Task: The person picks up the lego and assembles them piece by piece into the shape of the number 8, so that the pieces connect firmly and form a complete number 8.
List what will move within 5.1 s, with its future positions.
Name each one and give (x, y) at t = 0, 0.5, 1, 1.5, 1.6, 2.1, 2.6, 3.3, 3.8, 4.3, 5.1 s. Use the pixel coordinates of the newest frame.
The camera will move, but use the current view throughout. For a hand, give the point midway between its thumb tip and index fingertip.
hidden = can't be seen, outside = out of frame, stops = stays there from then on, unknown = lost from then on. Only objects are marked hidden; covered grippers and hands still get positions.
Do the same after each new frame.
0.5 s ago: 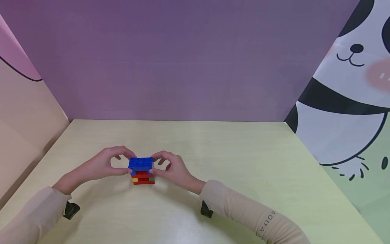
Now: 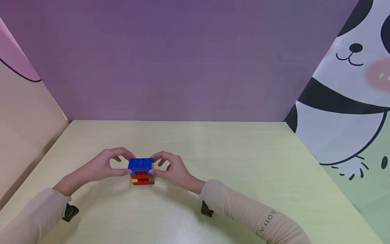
multicolored lego figure eight: (141, 171) (141, 171) (142, 171) (142, 172) (142, 171) (142, 172) (142, 170) (142, 167) (142, 165) (143, 164) (143, 162)
left hand: (143, 164) (143, 164) (143, 164) (143, 163) (143, 164) (143, 164) (143, 162) (143, 157) (144, 154) stops
right hand: (160, 163) (159, 163) (160, 163) (160, 163) (160, 163) (160, 163) (160, 160) (160, 155) (160, 156) (160, 155) (160, 153)

